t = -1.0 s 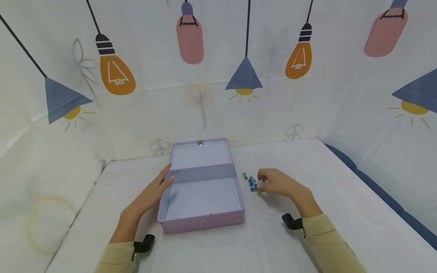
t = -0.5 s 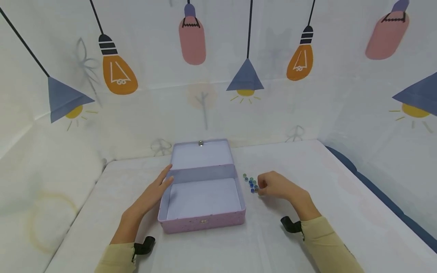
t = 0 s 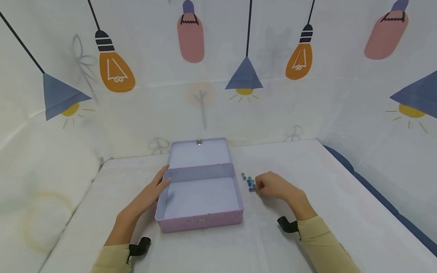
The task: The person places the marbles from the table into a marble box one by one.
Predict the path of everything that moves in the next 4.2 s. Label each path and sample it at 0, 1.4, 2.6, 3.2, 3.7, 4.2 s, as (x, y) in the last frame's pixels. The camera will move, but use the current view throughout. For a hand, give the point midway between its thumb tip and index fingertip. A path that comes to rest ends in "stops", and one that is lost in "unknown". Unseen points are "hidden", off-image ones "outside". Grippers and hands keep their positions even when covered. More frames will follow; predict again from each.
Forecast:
right hand: (262, 195) (257, 191) (245, 171) (228, 180) (220, 188) (215, 197)

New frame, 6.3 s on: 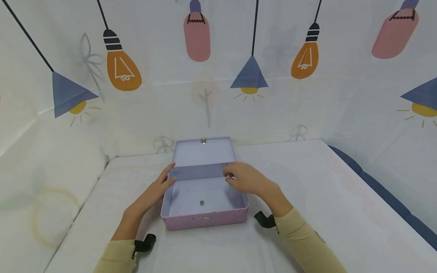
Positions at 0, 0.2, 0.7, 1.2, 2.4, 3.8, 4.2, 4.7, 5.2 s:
right hand: (226, 181) (229, 177) (241, 170) (250, 171) (257, 179) (239, 171) (232, 175) (222, 184) (216, 193)

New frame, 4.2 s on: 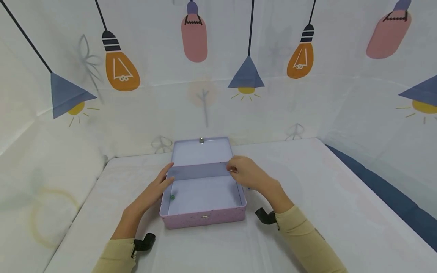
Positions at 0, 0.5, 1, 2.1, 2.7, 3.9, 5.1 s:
right hand: (230, 174) (220, 182) (214, 191) (216, 204) (212, 202) (219, 184) (245, 172)

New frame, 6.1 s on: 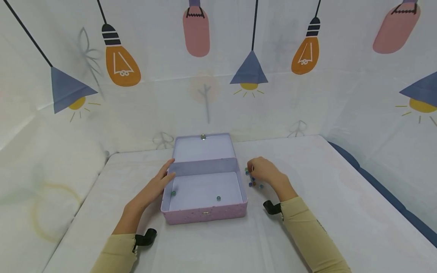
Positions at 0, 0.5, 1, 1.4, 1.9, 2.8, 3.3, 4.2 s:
right hand: (253, 174) (253, 172) (249, 166) (245, 162) (236, 162) (214, 184) (213, 196) (212, 194)

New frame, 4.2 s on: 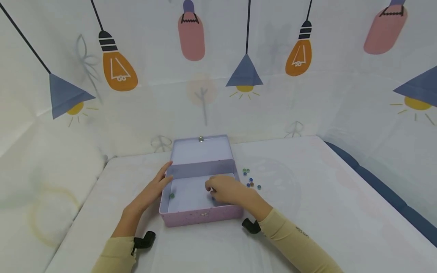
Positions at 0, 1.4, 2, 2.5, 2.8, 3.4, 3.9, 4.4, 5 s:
right hand: (210, 196) (239, 167) (251, 181) (251, 183) (251, 179) (246, 172) (238, 172) (228, 180) (218, 195)

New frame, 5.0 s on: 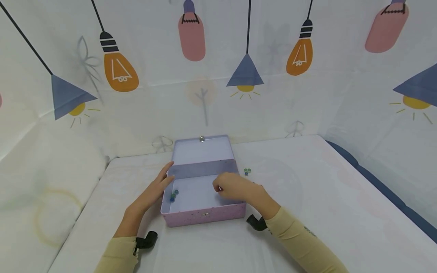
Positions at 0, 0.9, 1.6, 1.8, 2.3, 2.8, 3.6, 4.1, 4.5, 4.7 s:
right hand: (220, 195) (217, 205) (214, 201) (217, 195) (227, 180) (245, 176) (262, 187) (261, 186) (261, 182) (259, 180)

